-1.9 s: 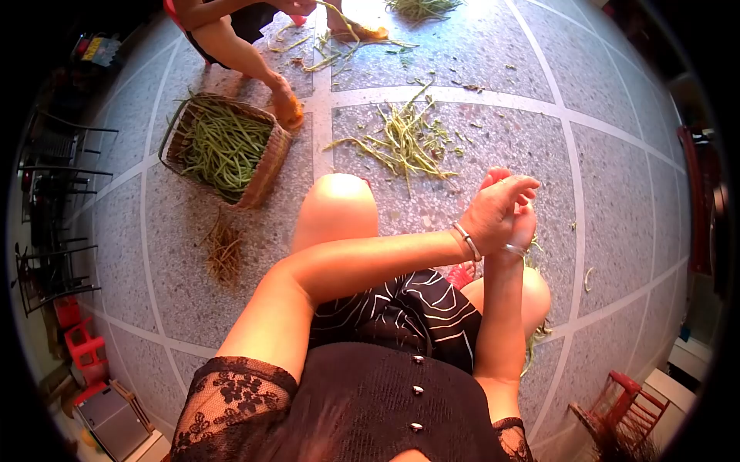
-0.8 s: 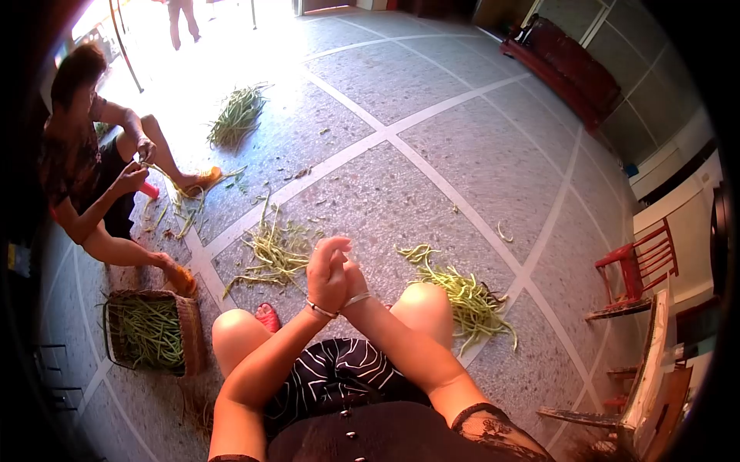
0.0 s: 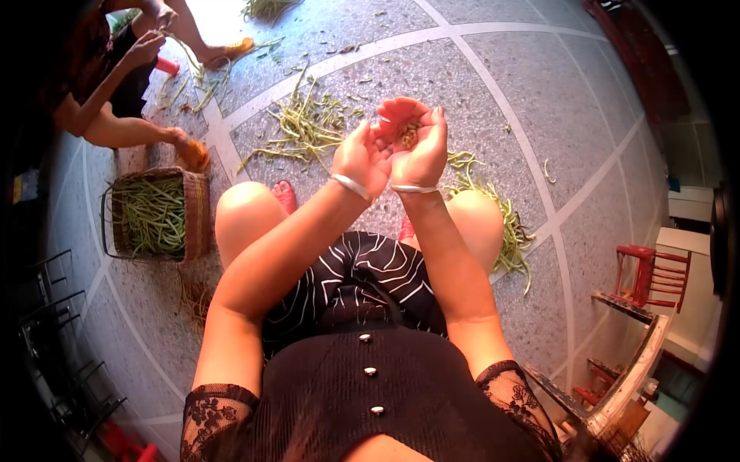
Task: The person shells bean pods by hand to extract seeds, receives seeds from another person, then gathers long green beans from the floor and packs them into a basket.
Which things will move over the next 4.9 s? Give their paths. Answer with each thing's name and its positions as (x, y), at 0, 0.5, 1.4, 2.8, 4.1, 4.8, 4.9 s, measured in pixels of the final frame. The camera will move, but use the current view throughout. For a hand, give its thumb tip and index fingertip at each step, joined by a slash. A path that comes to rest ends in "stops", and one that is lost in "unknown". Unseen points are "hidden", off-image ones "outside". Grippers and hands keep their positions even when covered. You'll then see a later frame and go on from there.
handful of shelled bean seeds: (408, 136) (386, 140) (370, 135) (400, 149) hidden (453, 151) (445, 140)
left hand: (365, 122)/(390, 120) (368, 118)/(386, 117) (365, 119)/(383, 113) (417, 134)/(424, 114) (397, 131)/(400, 130) (401, 145)/(403, 135) (400, 137)/(403, 130)
right hand: (440, 110)/(402, 101) (406, 113)/(414, 83) (423, 124)/(432, 110) (400, 125)/(388, 124) (473, 171)/(477, 170) (452, 143)/(448, 141) (445, 131)/(438, 132)

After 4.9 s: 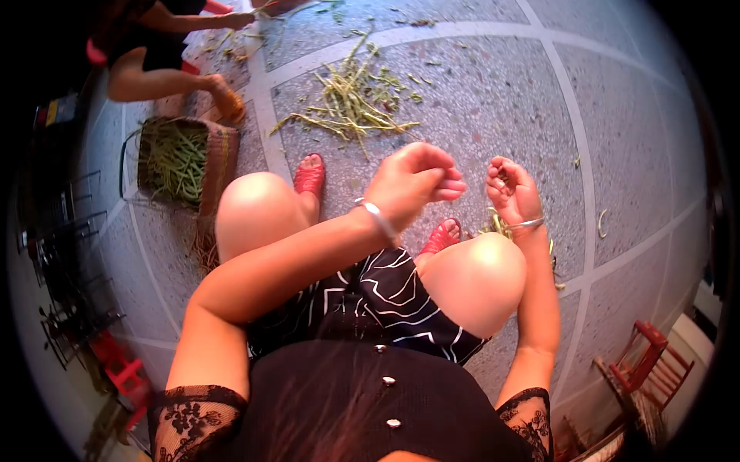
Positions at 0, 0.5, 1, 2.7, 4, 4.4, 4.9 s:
handful of shelled bean seeds: (504, 177) (499, 200) (489, 239) hidden hidden hidden hidden
left hand: (444, 171)/(450, 162) (456, 237)/(472, 182) (418, 187)/(444, 179) (399, 199)/(399, 195) (385, 288)/(384, 280) (371, 302)/(374, 292) (371, 301)/(372, 292)
right hand: (508, 164)/(498, 163) (435, 165)/(413, 152) (503, 212)/(493, 206) outside outside (555, 389)/(561, 380) (492, 322)/(498, 308)

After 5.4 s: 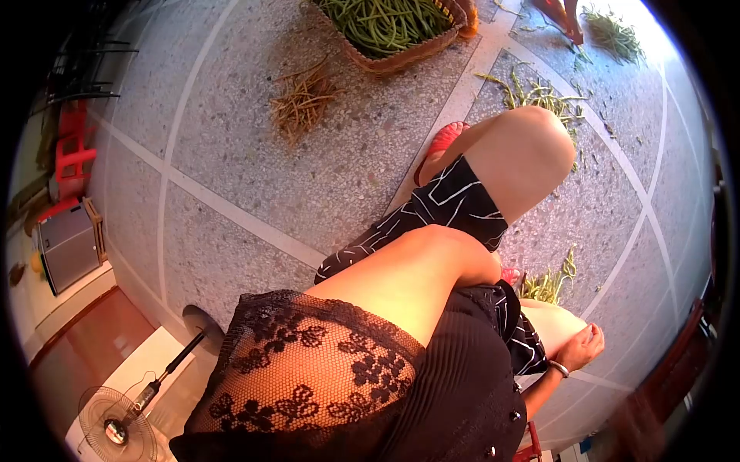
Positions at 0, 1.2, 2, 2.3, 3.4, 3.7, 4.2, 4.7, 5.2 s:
left hand: (497, 299)/(496, 290) (502, 299)/(504, 290) (529, 320)/(527, 316) (545, 309)/(541, 307) (637, 120)/(639, 130) outside/(614, 10) (611, 1)/(625, 9) (618, 7)/(628, 14) unknown
right hand: (590, 328)/(594, 325) (590, 329)/(594, 329) (596, 340)/(600, 337) (602, 334)/(603, 330) (612, 308)/(611, 307) (672, 126)/(657, 109) (655, 52)/(637, 30) unknown

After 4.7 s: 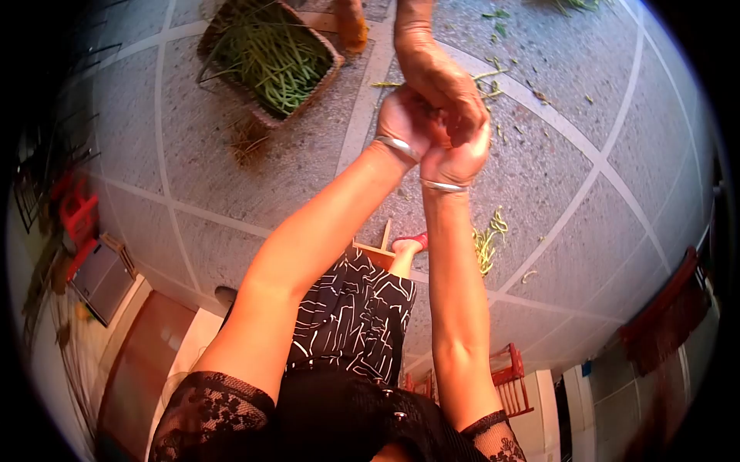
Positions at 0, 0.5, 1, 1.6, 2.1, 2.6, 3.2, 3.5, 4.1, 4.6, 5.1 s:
left hand: (426, 77)/(443, 82) (429, 95)/(463, 105) (563, 290)/(580, 254) (529, 322)/(532, 318) (461, 349)/(462, 348) (470, 357)/(467, 354) (463, 349)/(461, 344) (457, 340)/(452, 341) (416, 303)/(412, 300) (308, 250)/(303, 243) (219, 77)/(203, 59)
right hand: (487, 114)/(469, 89) (496, 130)/(473, 108) (541, 209)/(529, 191) (516, 304)/(515, 303) (444, 407)/(444, 406) (393, 429)/(393, 430) (387, 420)/(386, 419) (390, 419)/(390, 419) (423, 418)/(425, 418) (431, 361)/(433, 359) (408, 368)/(407, 368)

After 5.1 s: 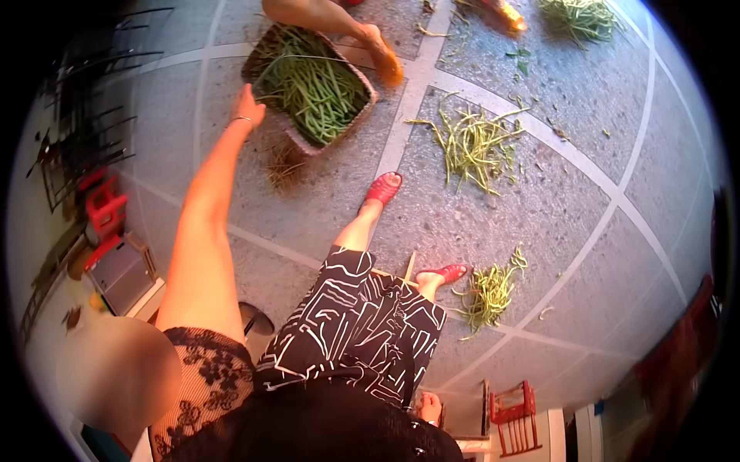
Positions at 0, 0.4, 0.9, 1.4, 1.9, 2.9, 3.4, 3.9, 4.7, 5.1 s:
woven basket of green beans: (310, 88) (309, 84) (309, 120) (415, 162) (578, 172) (626, 125) (606, 111) (605, 107) (602, 107) (598, 110)
left hand: (263, 105)/(248, 84) (270, 90)/(261, 79) (278, 112)/(266, 125) (368, 149)/(360, 169) (598, 160)/(600, 178) (645, 141)/(649, 148) (632, 139)/(638, 141) (639, 137)/(638, 137) (640, 137)/(638, 139) (639, 140)/(635, 150)
right hand: (425, 394)/(424, 394) (414, 390)/(411, 389) (427, 393)/(425, 392) (515, 369)/(509, 367) (626, 333)/(623, 333) (706, 198)/(705, 200) unknown

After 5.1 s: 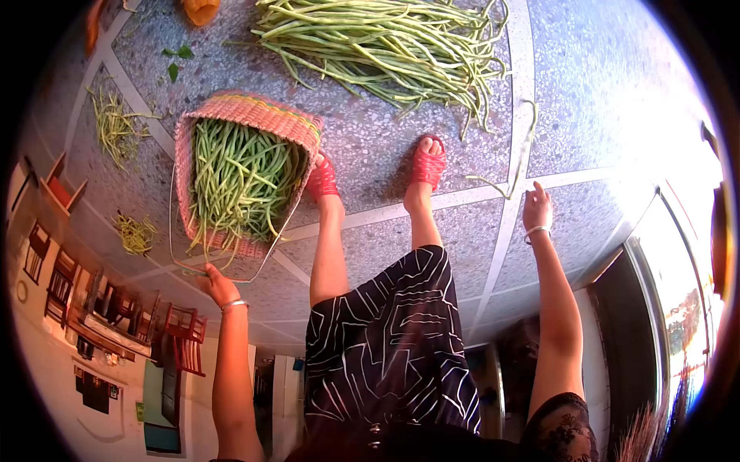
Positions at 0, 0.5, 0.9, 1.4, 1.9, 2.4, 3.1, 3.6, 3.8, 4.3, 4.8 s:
bunch of long green beans: (382, 49) (382, 49) (382, 49) (369, 43) (366, 48) (361, 53) (357, 56) (349, 53) (347, 54) (432, 74) (545, 188)
left hand: (205, 267)/(197, 268) (329, 134)/(324, 125) (346, 52)/(353, 56) (343, 40)/(304, 54) (312, 41)/(297, 39) (311, 47)/(303, 43) (310, 53)/(300, 47) (310, 60)/(307, 52) (318, 68)/(313, 55) (434, 129)/(354, 67) (483, 392)/(461, 267)
right hand: (529, 187)/(532, 181) (411, 44)/(414, 39) (386, 86)/(386, 83) outside (325, 62)/(326, 43) (334, 7)/outside (324, 64)/(325, 54) (312, 47)/(326, 41) (319, 35)/(332, 41) (428, 44)/(406, 42) (544, 170)/(500, 128)

